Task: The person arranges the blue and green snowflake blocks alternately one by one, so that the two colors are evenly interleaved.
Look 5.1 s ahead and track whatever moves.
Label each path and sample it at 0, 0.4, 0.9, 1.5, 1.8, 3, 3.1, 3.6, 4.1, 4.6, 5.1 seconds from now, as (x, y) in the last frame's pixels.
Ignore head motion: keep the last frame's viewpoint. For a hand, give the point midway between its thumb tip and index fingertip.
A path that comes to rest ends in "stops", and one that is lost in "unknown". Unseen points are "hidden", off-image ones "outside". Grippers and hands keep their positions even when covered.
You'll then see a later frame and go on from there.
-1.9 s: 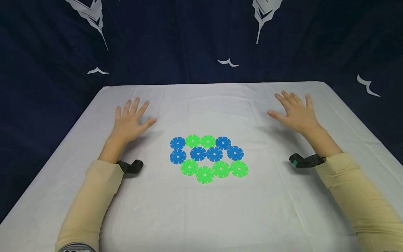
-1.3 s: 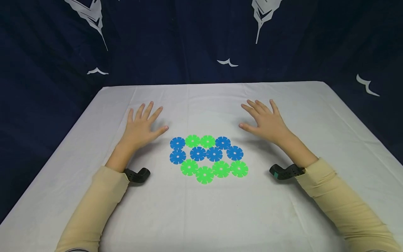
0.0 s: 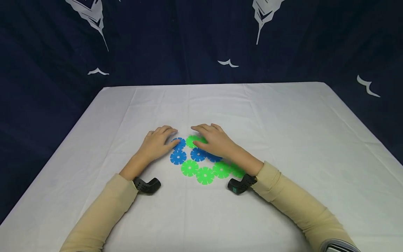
blue snowflake block: (179, 143) (179, 143) (178, 144) (177, 143) (177, 143) (162, 132) stops
left hand: (183, 136) (184, 138) (186, 143) (184, 142) (184, 142) (166, 129) (166, 130) (166, 131) (168, 133) stops

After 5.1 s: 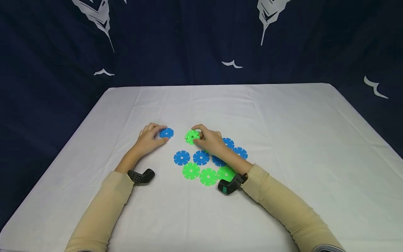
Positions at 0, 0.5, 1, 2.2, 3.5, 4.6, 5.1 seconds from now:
green snowflake block: (193, 137) (186, 131) (183, 133) stops
right hand: (197, 134) (190, 127) (190, 131) (190, 132) (191, 133) (184, 154) (183, 153)

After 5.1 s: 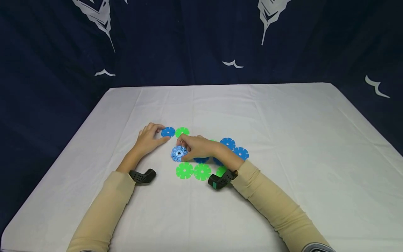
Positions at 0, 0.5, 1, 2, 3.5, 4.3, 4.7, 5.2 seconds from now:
blue snowflake block: (179, 153) (185, 147) (200, 132) (201, 131) (197, 132) stops
right hand: (184, 153) (189, 143) (205, 127) (205, 128) (202, 133) stops

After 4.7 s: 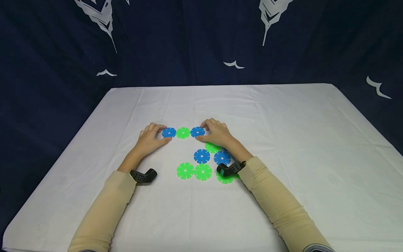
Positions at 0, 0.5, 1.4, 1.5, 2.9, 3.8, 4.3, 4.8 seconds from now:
green snowflake block: (213, 147) (213, 147) (213, 147) (212, 146) (211, 136) (212, 132) stops
right hand: (203, 133) (204, 132) (216, 144) (216, 145) (215, 135) (217, 129) (217, 132) (218, 132)

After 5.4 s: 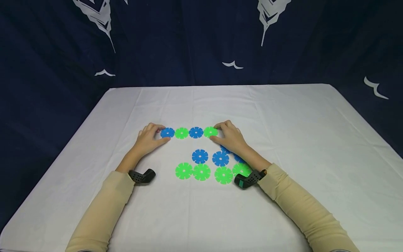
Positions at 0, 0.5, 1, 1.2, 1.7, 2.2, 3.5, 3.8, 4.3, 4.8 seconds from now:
blue snowflake block: (200, 156) (200, 156) (200, 156) (200, 156) (200, 156) (201, 156) (199, 154) (202, 150) (220, 129) (227, 129)
right hand: (217, 132) (217, 132) (216, 131) (211, 140) (205, 157) (204, 157) (204, 153) (207, 147) (225, 127) (232, 126)

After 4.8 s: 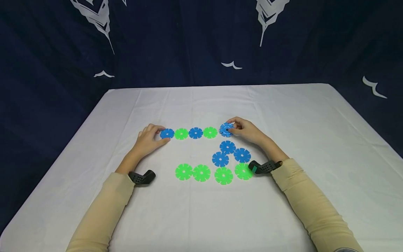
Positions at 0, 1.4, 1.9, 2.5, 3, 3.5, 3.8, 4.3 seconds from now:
right hand: (232, 127) (228, 132) (228, 131) (225, 128) (198, 149) (188, 170) stops

